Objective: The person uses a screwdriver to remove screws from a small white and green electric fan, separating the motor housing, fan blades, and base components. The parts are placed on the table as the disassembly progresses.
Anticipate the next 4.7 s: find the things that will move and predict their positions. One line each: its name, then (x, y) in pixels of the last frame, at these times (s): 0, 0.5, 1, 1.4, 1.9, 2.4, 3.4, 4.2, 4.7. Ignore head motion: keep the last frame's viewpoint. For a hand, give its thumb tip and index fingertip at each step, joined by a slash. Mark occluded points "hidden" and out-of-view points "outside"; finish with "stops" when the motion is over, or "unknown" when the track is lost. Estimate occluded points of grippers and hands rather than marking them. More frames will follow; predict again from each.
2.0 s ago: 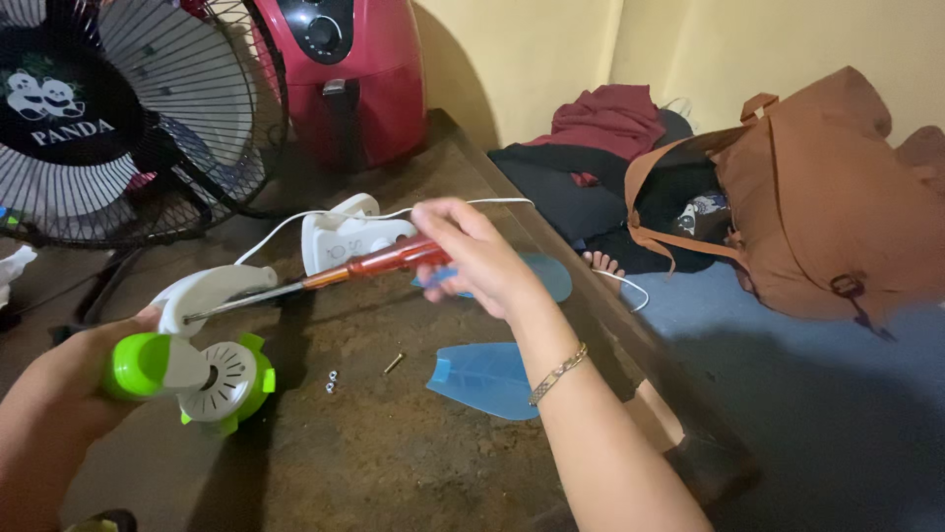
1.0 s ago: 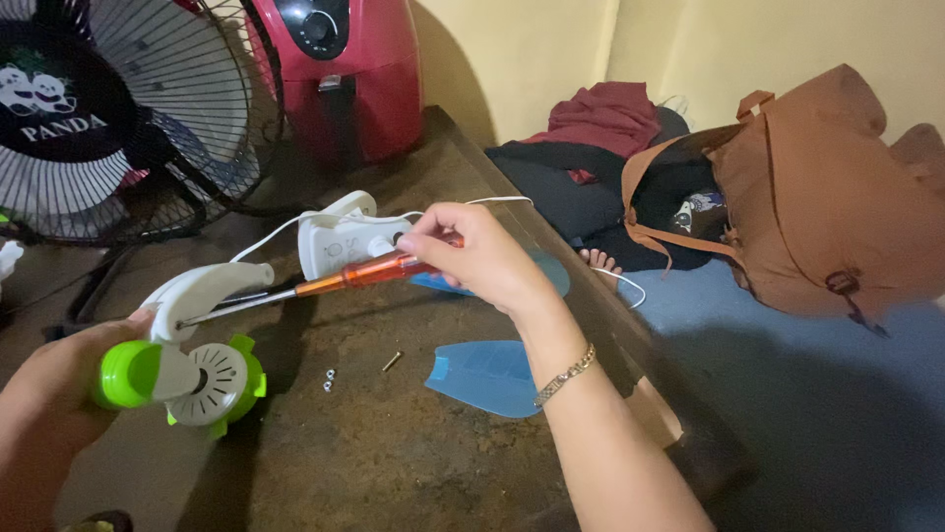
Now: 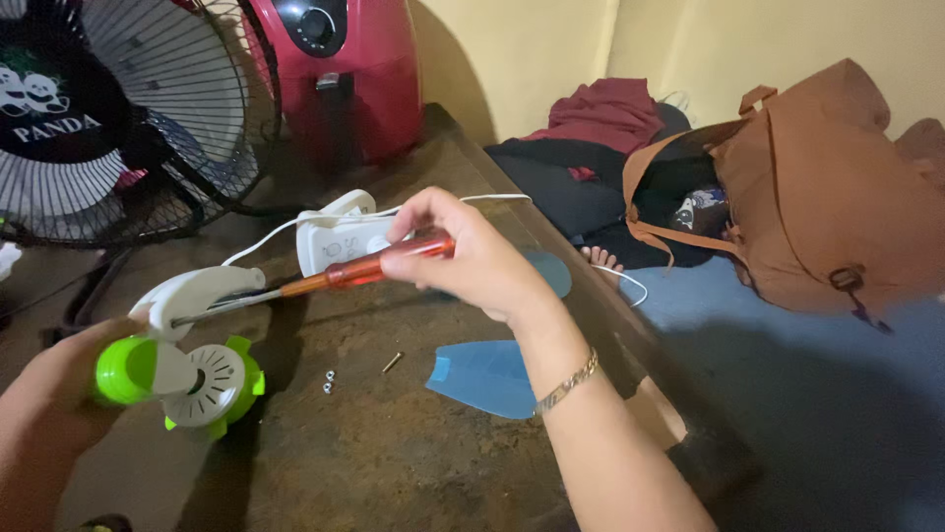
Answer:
red-orange handled screwdriver: (325, 279) (341, 277) (327, 312) (312, 346) stops
white and green fan motor housing with cord: (192, 378) (151, 390) (183, 340) (176, 358) (184, 334) (189, 329) (100, 279) (250, 268) (226, 285)
small green end cap: (125, 369) (79, 400) (244, 399) (219, 414) (247, 366) (255, 367) (170, 358) (259, 359) (251, 360)
smooth curved white arm half: (192, 290) (135, 293) (246, 314) (174, 331) (268, 310) (214, 411) (168, 430) stops
hollow curved white arm half: (180, 279) (116, 282) (224, 314) (179, 368) (218, 317) (254, 314) (103, 335) stops
left hand: (148, 381)/(146, 332) (125, 378)/(99, 331) (262, 389)/(240, 336) (244, 397)/(228, 374) (266, 387)/(222, 339) (277, 379)/(238, 328) (192, 369)/(160, 301) (263, 370)/(154, 296) (225, 334)/(252, 315)
right hand: (400, 265)/(409, 244) (432, 260)/(427, 255) (335, 349)/(279, 292) (310, 349)/(274, 303) (355, 351)/(328, 294) (303, 436)/(313, 380) (419, 279)/(409, 257) (323, 317)/(312, 313) (313, 338)/(309, 293)

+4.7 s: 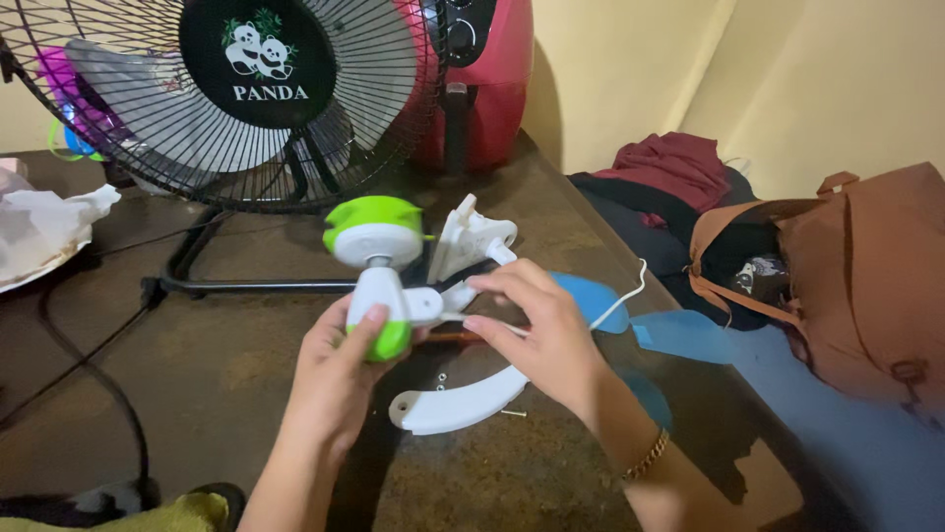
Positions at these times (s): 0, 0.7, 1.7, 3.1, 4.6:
white and green fan motor housing with cord: (378, 263) (362, 293) (306, 310) (383, 295) (361, 281)
small green end cap: (388, 340) (443, 339) (486, 293) (471, 356) (471, 356)
left hand: (377, 311)/(389, 296) (419, 323)/(403, 311) (278, 298)/(336, 292) (391, 333)/(378, 299) (371, 320)/(337, 275)
right hand: (470, 331)/(472, 287) (431, 371)/(442, 279) (510, 309)/(479, 264) (462, 341)/(480, 262) (457, 357)/(442, 293)

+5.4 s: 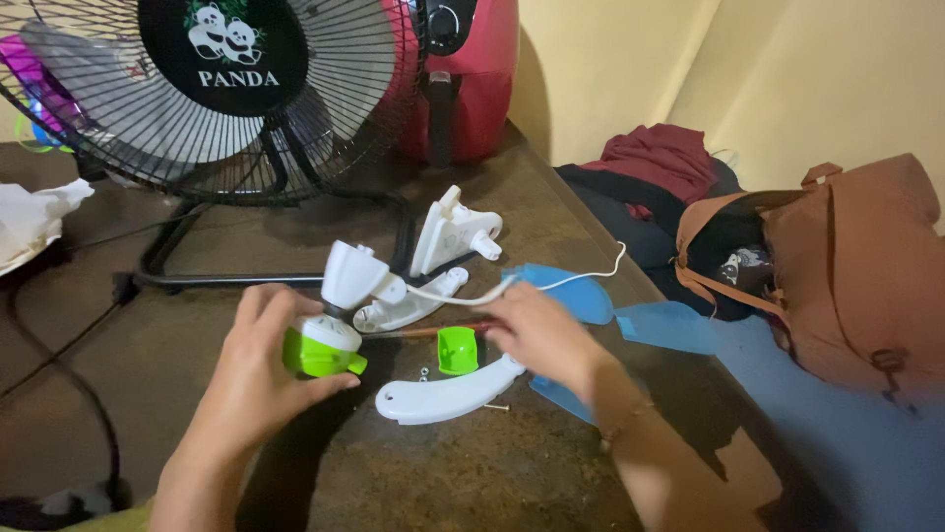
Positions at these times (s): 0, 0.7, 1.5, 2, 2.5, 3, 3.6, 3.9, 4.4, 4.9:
red-orange handled screwdriver: (436, 331) (547, 292) (656, 284) (538, 266) (497, 275) (500, 280) (496, 282) (486, 297) (495, 289) (492, 292)
white and green fan motor housing with cord: (337, 313) (317, 313) (306, 313) (311, 313) (307, 322) (315, 324) (324, 326) (319, 328) (312, 324) (307, 327)
translucent blue fan blade: (667, 327) (667, 327) (641, 312) (563, 344) stops
left hand: (348, 384)/(315, 315) (333, 379)/(297, 317) (331, 349)/(271, 279) (319, 343)/(295, 281) (315, 351)/(307, 287) (322, 354)/(318, 292) (319, 355)/(322, 292) (302, 354)/(319, 295) (335, 359)/(304, 294) (309, 351)/(297, 301)
right hand: (492, 335)/(482, 311) (591, 311)/(570, 287) (668, 296)/(668, 323) (571, 304)/(565, 289) (567, 280)/(548, 244) (567, 278)/(539, 255) (558, 284)/(534, 253) (569, 314)/(558, 269) (597, 240)/(583, 281) (576, 281)/(569, 280)

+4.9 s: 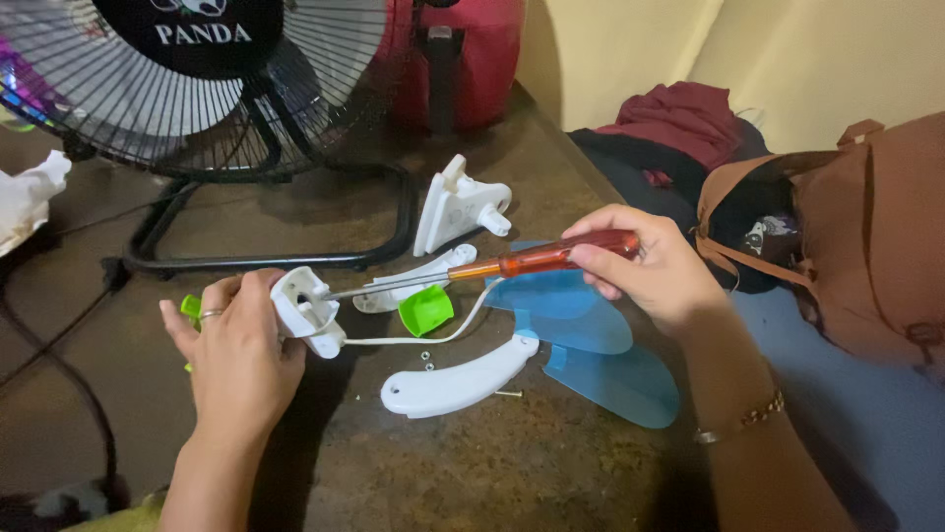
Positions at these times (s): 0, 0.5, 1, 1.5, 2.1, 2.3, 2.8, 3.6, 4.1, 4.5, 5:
red-orange handled screwdriver: (487, 267) (490, 270) (446, 220) (451, 224) (435, 189) (454, 198) (473, 208) stops
white and green fan motor housing with cord: (292, 309) (291, 312) (266, 305) (258, 307) (266, 309) (286, 310) (309, 312) stops
left hand: (296, 334)/(279, 280) (289, 334)/(278, 282) (293, 326)/(249, 282) (279, 330)/(242, 289) (332, 334)/(258, 282) (340, 337)/(281, 290) (347, 339)/(303, 297) stops
right hand: (581, 254)/(574, 252) (581, 246)/(579, 248) (529, 124)/(528, 155) (525, 171)/(534, 173) (503, 100)/(518, 94) (589, 54)/(595, 86) (679, 34)/(653, 122) stops

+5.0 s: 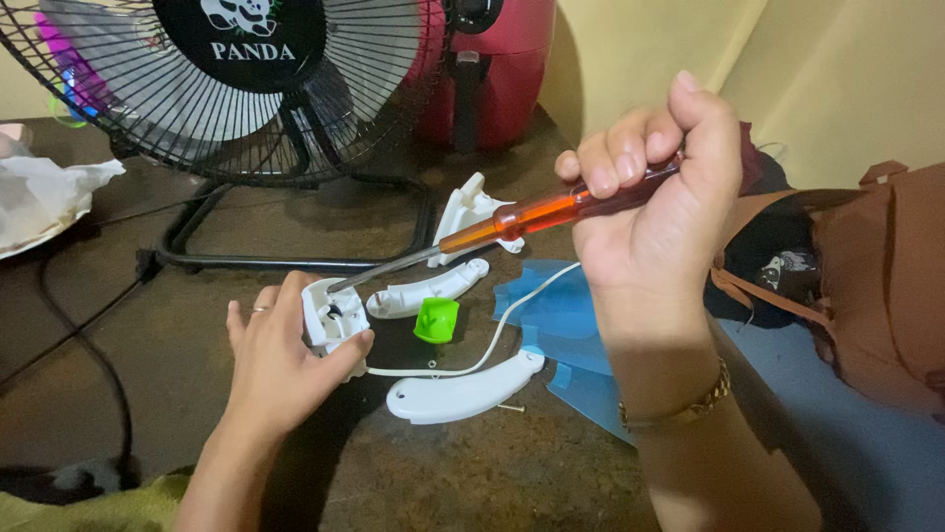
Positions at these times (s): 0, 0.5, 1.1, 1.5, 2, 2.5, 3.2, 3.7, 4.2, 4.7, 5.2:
red-orange handled screwdriver: (495, 228) (499, 227) (499, 211) (499, 211) (496, 264) (503, 280) (516, 290) (502, 286) stops
white and green fan motor housing with cord: (334, 316) (334, 318) (332, 317) (330, 315) (312, 318) (317, 330) (314, 332) (311, 325) stops
left hand: (366, 341)/(324, 297) (367, 342)/(325, 299) (366, 342)/(326, 299) (364, 340)/(324, 300) (354, 346)/(312, 293) (346, 358)/(310, 308) (348, 364)/(301, 314) (344, 352)/(293, 307) (344, 349)/(295, 304) (351, 352)/(303, 310) (352, 352)/(299, 306)
right hand: (700, 79)/(672, 158) (699, 75)/(668, 150) (627, 90)/(631, 143) (618, 94)/(611, 137) (580, 228)/(570, 238) (575, 255)/(572, 252) (592, 278)/(583, 256) (586, 265)/(575, 261) (598, 253)/(577, 240) (613, 268)/(596, 234) (632, 255)/(599, 247)

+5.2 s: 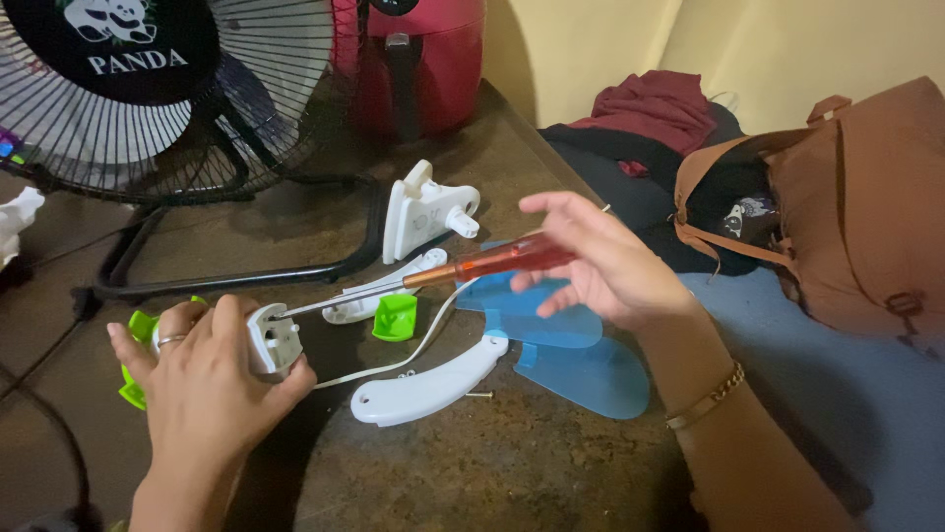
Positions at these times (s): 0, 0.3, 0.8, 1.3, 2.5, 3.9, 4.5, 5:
red-orange handled screwdriver: (446, 270) (449, 273) (458, 271) (456, 271) (464, 296) (477, 282) (459, 276) (454, 275)
left hand: (305, 365)/(241, 326) (309, 367)/(245, 323) (311, 375)/(263, 328) (310, 370)/(256, 329) (301, 369)/(240, 334) (311, 367)/(234, 332) stops
right hand: (572, 227)/(541, 223) (546, 229)/(524, 223) (556, 224)/(540, 222) (553, 225)/(538, 231) (535, 241)/(526, 247) (568, 220)/(557, 229) (555, 222)/(542, 231) (552, 223)/(539, 232)

